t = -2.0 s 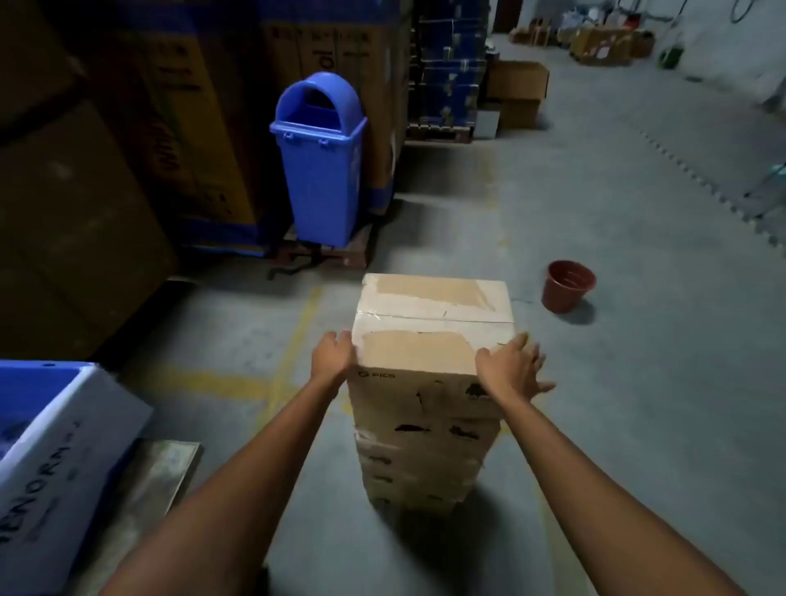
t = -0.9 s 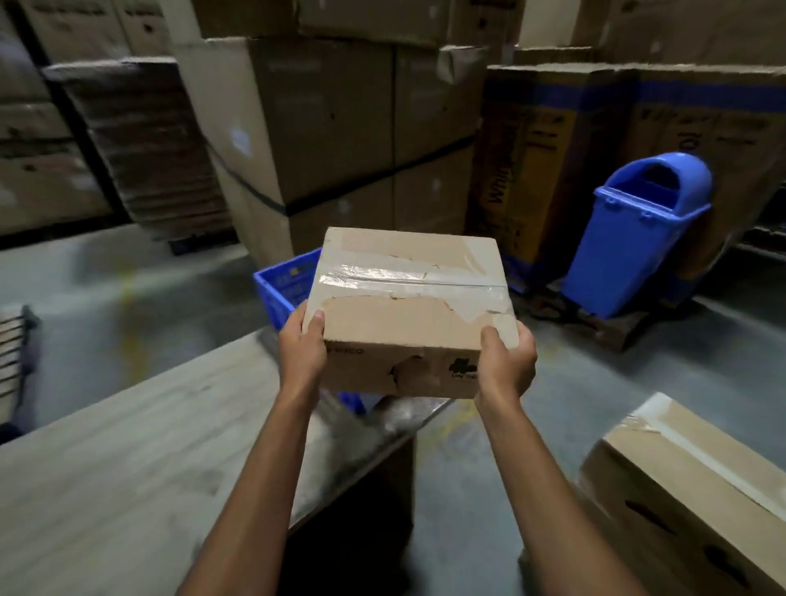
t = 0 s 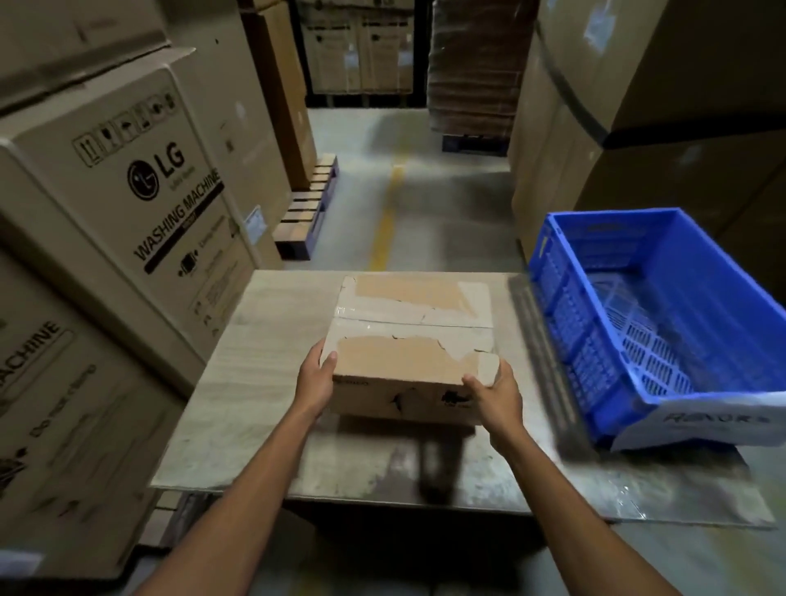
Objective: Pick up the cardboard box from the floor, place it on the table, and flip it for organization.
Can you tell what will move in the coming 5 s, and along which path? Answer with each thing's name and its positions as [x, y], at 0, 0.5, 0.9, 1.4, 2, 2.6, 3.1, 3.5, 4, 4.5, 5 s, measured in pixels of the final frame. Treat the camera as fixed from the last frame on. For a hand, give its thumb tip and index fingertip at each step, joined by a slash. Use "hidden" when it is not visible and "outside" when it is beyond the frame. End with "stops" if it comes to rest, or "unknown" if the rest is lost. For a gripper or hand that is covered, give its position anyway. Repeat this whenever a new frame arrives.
torn PICO cardboard box: [411, 344] [385, 331] [383, 328] [384, 325] [385, 329] [382, 330] [381, 327] [383, 328] [382, 333] stops
left hand: [332, 354]/[334, 341] [312, 349]/[308, 332] [355, 368]/[359, 357] [352, 351]/[354, 328] [367, 321]/[363, 295] [402, 317]/[399, 291] [393, 361]/[404, 352] [357, 339]/[355, 313] [363, 350]/[354, 294] [355, 315]/[322, 284] [361, 346]/[355, 296]
right hand: [467, 376]/[482, 360] [435, 362]/[455, 348] [388, 369]/[389, 362] [361, 351]/[371, 333] [354, 345]/[374, 298] [392, 326]/[411, 302] [424, 357]/[426, 355] [364, 352]/[376, 339] [364, 354]/[379, 298] [390, 325]/[429, 295] [383, 345]/[411, 299]

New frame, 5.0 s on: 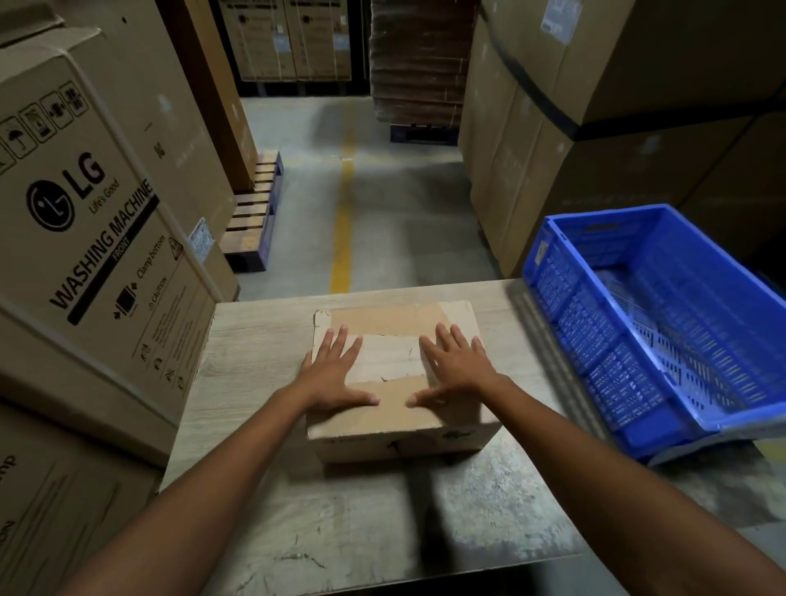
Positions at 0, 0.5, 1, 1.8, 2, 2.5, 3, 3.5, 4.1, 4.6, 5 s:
torn PICO cardboard box: [399, 379] [398, 379] [386, 348] [393, 355] [393, 354] [396, 353] [394, 354] [391, 352] [389, 351] [394, 356] [385, 333]
left hand: [380, 398]/[358, 334] [356, 334]/[311, 325] [282, 304]/[289, 331] [339, 380]/[338, 364] [339, 380]/[338, 368] [345, 338]/[340, 307] [391, 325]/[390, 300] [386, 370]/[387, 360] [426, 337]/[428, 322] [342, 325]/[309, 303] [316, 312]/[291, 291]
right hand: [406, 395]/[424, 331] [425, 349]/[465, 328] [470, 300]/[490, 322] [368, 378]/[372, 356] [357, 388]/[369, 368] [349, 350]/[354, 316] [388, 331]/[401, 296] [406, 360]/[409, 355] [437, 336]/[445, 330] [432, 320]/[473, 293] [449, 295]/[483, 280]

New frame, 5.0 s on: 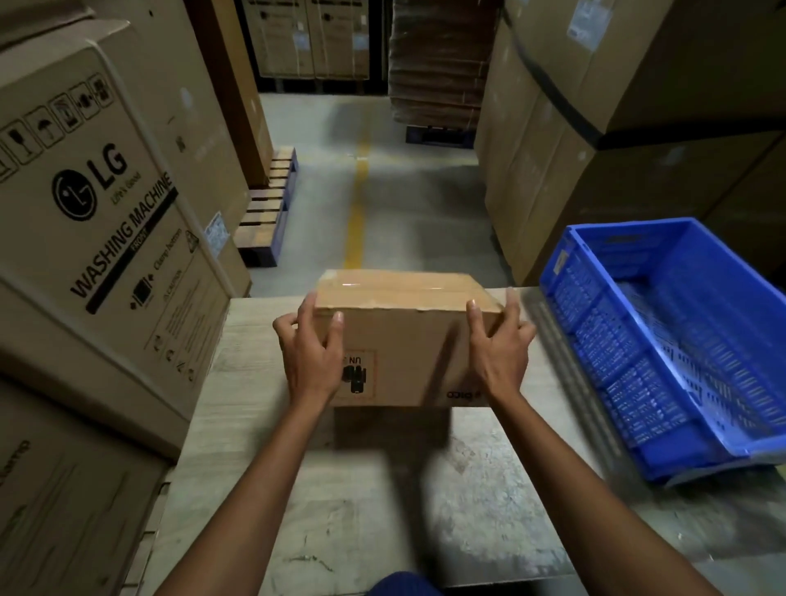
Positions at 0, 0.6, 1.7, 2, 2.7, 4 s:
torn PICO cardboard box: [405, 339] [391, 380] [392, 380] [395, 377] stops
left hand: [337, 314]/[313, 292] [335, 428]/[330, 420] [426, 412]/[421, 383] [427, 360]/[425, 332] [357, 360]/[352, 329] [319, 300]/[296, 293]
right hand: [473, 304]/[507, 290] [427, 410]/[438, 397] [434, 402]/[435, 387] [429, 359]/[434, 334] [358, 373]/[359, 343] [480, 311]/[493, 324]

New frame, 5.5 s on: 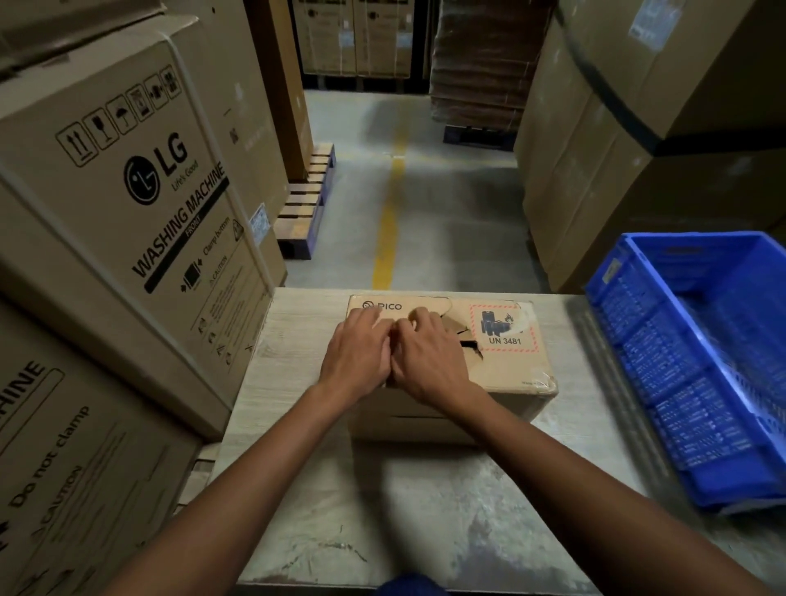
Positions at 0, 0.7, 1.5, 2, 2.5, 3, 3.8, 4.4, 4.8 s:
torn PICO cardboard box: [445, 362] [445, 362] [438, 358] [440, 360] [441, 360] [478, 342] [458, 339] stops
left hand: [386, 334]/[390, 323] [454, 345]/[456, 306] [491, 353]/[488, 344] [426, 333]/[399, 295] [387, 325]/[352, 301] [400, 351]/[379, 342] [428, 360]/[429, 340] [456, 332]/[455, 304] [454, 298]/[451, 292]
right hand: [390, 342]/[401, 330] [450, 346]/[457, 308] [499, 347]/[505, 345] [466, 345]/[485, 312] [510, 342]/[532, 336] [459, 287]/[463, 272] [487, 360]/[485, 343] [465, 344]/[465, 329] [458, 315]/[470, 306]

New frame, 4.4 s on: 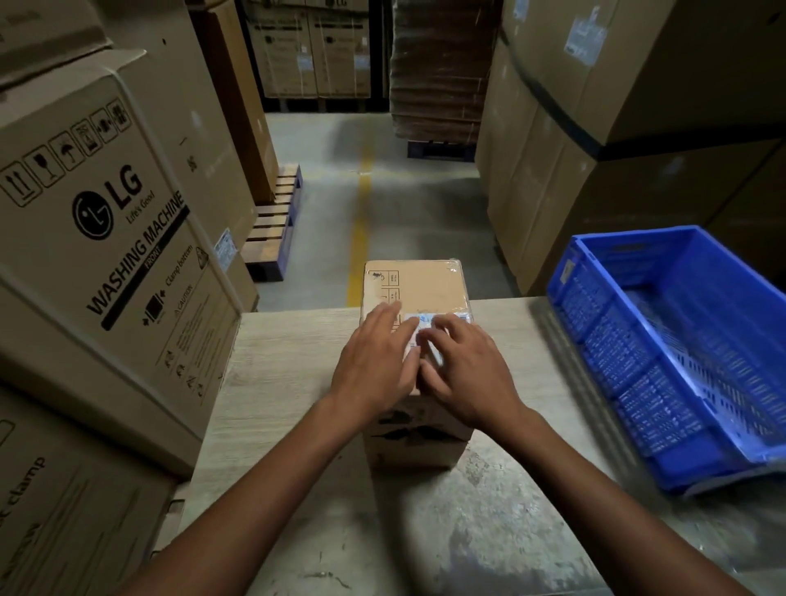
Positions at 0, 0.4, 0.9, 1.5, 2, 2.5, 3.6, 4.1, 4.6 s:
torn PICO cardboard box: [418, 359] [418, 357] [417, 358] [411, 362] [414, 399] [412, 386] [403, 359] [405, 362] [409, 365]
left hand: [414, 345]/[413, 318] [410, 312]/[408, 306] [407, 288]/[402, 270] [318, 319]/[372, 321] [335, 353]/[363, 365] [346, 301]/[393, 319] [403, 389]/[400, 371] [404, 350]/[401, 316] [397, 305]/[403, 280]
right hand: [422, 356]/[424, 341] [415, 328]/[427, 318] [407, 315]/[426, 276] [505, 307]/[468, 316] [484, 360]/[458, 373] [468, 311]/[437, 329] [415, 381]/[415, 364] [410, 359]/[414, 335] [404, 320]/[412, 295]

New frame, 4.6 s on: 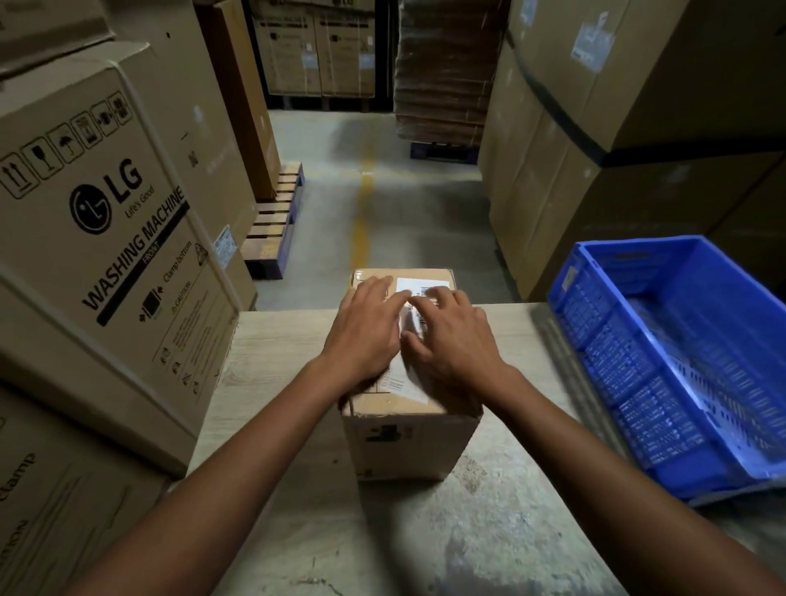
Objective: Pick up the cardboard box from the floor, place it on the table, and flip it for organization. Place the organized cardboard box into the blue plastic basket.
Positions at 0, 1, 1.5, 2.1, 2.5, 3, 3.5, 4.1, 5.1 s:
torn PICO cardboard box: [409, 371] [443, 378] [452, 342] [643, 214] outside [744, 242] [720, 254] [777, 255] hidden
left hand: [397, 309]/[405, 284] [381, 288]/[354, 265] [392, 322]/[379, 317] [579, 145]/[568, 142] outside [703, 216]/[690, 204] [694, 230]/[682, 202] outside/[782, 231] outside
right hand: [405, 325]/[414, 299] [410, 339]/[431, 322] [486, 356]/[489, 312] [747, 168]/outside outside outside [745, 233]/[746, 211] outside outside

